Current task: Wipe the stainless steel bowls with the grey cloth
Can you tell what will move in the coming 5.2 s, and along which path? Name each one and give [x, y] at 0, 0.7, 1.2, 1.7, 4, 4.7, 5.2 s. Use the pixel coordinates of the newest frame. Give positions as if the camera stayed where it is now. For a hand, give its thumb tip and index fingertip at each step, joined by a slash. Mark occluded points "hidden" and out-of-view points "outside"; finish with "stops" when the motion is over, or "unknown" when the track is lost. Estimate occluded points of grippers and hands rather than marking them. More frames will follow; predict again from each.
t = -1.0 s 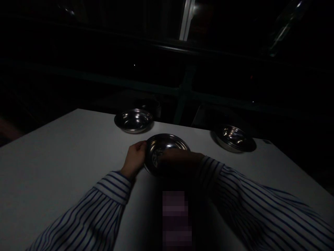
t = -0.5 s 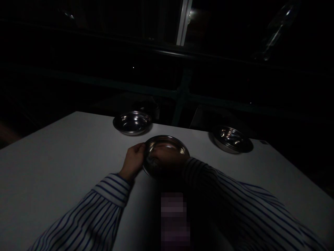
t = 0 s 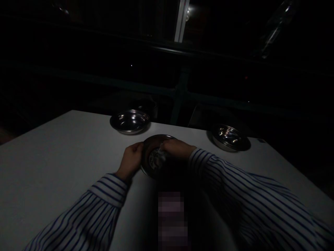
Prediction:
grey cloth: [161, 152] [155, 157] [162, 152] [161, 153] hidden [154, 155] hidden
right hand: [163, 152]/[160, 153] [160, 169]/[155, 171] [165, 151]/[162, 150] [164, 154]/[161, 153] unknown

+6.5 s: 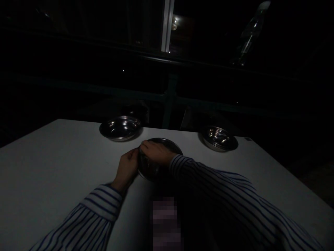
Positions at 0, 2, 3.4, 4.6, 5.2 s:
grey cloth: [148, 162] hidden hidden [147, 174] [152, 178]
right hand: [144, 152]/[141, 151] [165, 181]/[155, 174] [155, 188]/[149, 182] [147, 185]/[145, 183] [156, 187]/[150, 179]

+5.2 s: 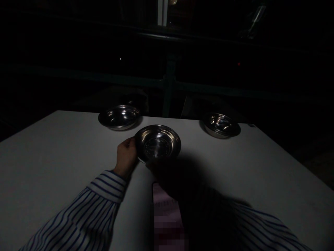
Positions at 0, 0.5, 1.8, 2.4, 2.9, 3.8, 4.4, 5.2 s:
stainless steel bowl: [158, 144] [158, 146] [159, 147] [160, 146] [161, 147] stops
grey cloth: [152, 163] [158, 167] hidden [178, 159] [187, 156] [186, 158] [187, 153] [188, 149]
left hand: [135, 139]/[139, 138] [137, 139]/[140, 138] [138, 139]/[141, 138] [140, 139]/[143, 138] [140, 139]/[143, 139] [141, 139]/[144, 138] [143, 139]/[146, 138] [143, 138]/[149, 138]
right hand: [156, 171]/[150, 164] [158, 172]/[152, 165] [172, 172]/[164, 165] [178, 170]/[173, 161] [181, 167]/[176, 160] [184, 165]/[180, 157] [189, 160]/[181, 155] [187, 147]/[180, 148]

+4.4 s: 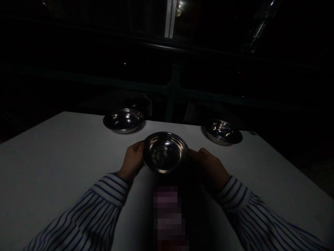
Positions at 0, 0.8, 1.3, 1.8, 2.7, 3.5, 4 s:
grey cloth: [191, 159] [192, 155] [189, 149] [169, 135] [176, 134] [145, 144] [143, 149]
left hand: [147, 143]/[150, 142] [147, 142]/[152, 142] [147, 142]/[152, 143] [148, 142]/[153, 144] [146, 142]/[152, 144] [136, 135]/[147, 148] [128, 136]/[136, 151]
right hand: [193, 166]/[185, 161] [191, 152]/[184, 154] [188, 147]/[182, 149] [168, 135]/[167, 139] [175, 136]/[173, 140] [147, 143]/[144, 143] [145, 150]/[144, 150]

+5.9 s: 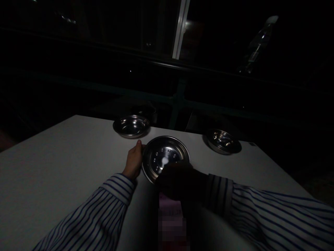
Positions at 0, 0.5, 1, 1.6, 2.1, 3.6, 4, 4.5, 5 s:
stainless steel bowl: [166, 159] [165, 160] [178, 154] stops
grey cloth: hidden [202, 169] [205, 165] [206, 164] [210, 165] [217, 153] [216, 151] [214, 152] [211, 154]
left hand: [143, 139]/[149, 147] [140, 139]/[149, 145] [142, 141]/[149, 142] [149, 143]/[155, 145] [143, 141]/[145, 141] [212, 149]/[206, 148] [221, 159]/[220, 146] [205, 140]/[203, 139] [203, 135]/[199, 129]

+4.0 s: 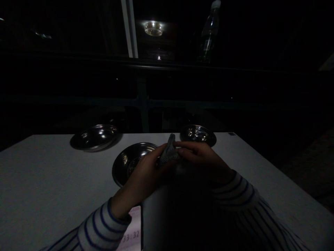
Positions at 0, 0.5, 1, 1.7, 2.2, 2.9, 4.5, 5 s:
grey cloth: [170, 153] [171, 155] [170, 157] [164, 156] [174, 153] [166, 178] [154, 159] [155, 152]
left hand: [175, 163]/[177, 147] [156, 143]/[158, 142] [150, 138]/[151, 132] [152, 142]/[157, 136] [169, 165]/[171, 163] [150, 146]/[149, 137] [127, 133]/[128, 135] [125, 131]/[126, 132]
right hand: [178, 150]/[167, 146] [192, 144]/[184, 139] [201, 143]/[194, 137] [175, 160]/[168, 152] [186, 143]/[183, 137] [192, 141]/[187, 141] [192, 141]/[187, 139] [194, 133]/[189, 134]

